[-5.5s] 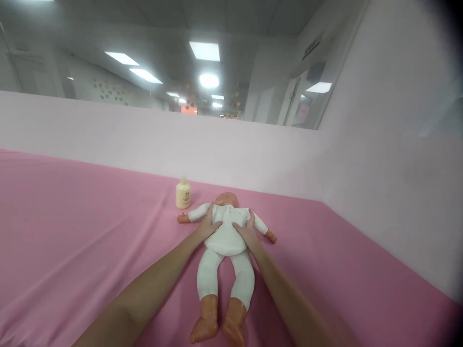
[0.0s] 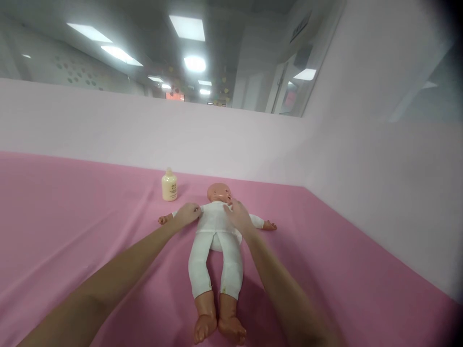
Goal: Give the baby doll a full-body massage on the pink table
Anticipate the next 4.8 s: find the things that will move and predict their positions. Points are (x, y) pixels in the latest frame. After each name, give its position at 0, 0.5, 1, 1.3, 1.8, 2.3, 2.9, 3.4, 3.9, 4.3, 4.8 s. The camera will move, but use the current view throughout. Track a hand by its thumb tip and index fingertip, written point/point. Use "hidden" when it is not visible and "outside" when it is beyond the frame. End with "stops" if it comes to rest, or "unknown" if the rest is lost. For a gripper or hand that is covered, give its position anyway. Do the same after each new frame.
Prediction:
left hand: (201, 207)/(202, 208) (188, 177)/(184, 168) (230, 189)/(232, 185) (220, 191)/(217, 183) (208, 189)/(209, 182) stops
right hand: (226, 207)/(227, 205) (213, 210)/(212, 206) (233, 183)/(235, 179) (222, 190)/(223, 185) (214, 192)/(222, 187) (215, 191)/(218, 183) (214, 191)/(221, 183) (215, 191)/(218, 182) (215, 191)/(215, 183) (216, 190)/(222, 183) (215, 191)/(222, 185)

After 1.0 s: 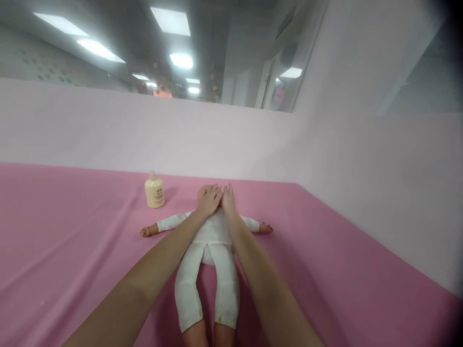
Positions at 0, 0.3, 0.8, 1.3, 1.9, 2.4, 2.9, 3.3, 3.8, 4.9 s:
left hand: (221, 192)/(223, 187) (211, 194)/(207, 185) (198, 192)/(199, 184) (198, 192)/(200, 185) (197, 193)/(198, 184) (199, 193)/(200, 184) (199, 192)/(202, 186) (199, 192)/(195, 185) stops
right hand: (225, 185)/(226, 181) (212, 194)/(214, 188) (204, 196)/(213, 189) (205, 194)/(209, 185) (204, 195)/(211, 185) (205, 194)/(208, 184) (205, 195)/(205, 186) (206, 194)/(212, 185) (206, 195)/(213, 187) (205, 195)/(203, 188)

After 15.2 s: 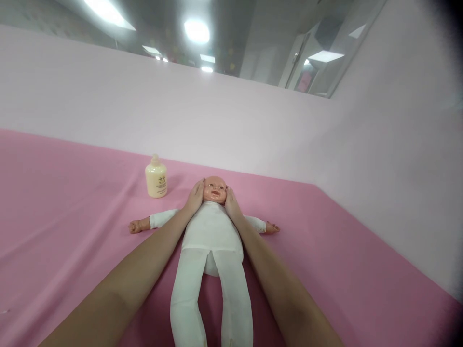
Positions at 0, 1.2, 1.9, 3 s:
left hand: (203, 181)/(205, 177) (211, 187)/(207, 181) (200, 183)/(204, 182) (205, 182)/(206, 177)

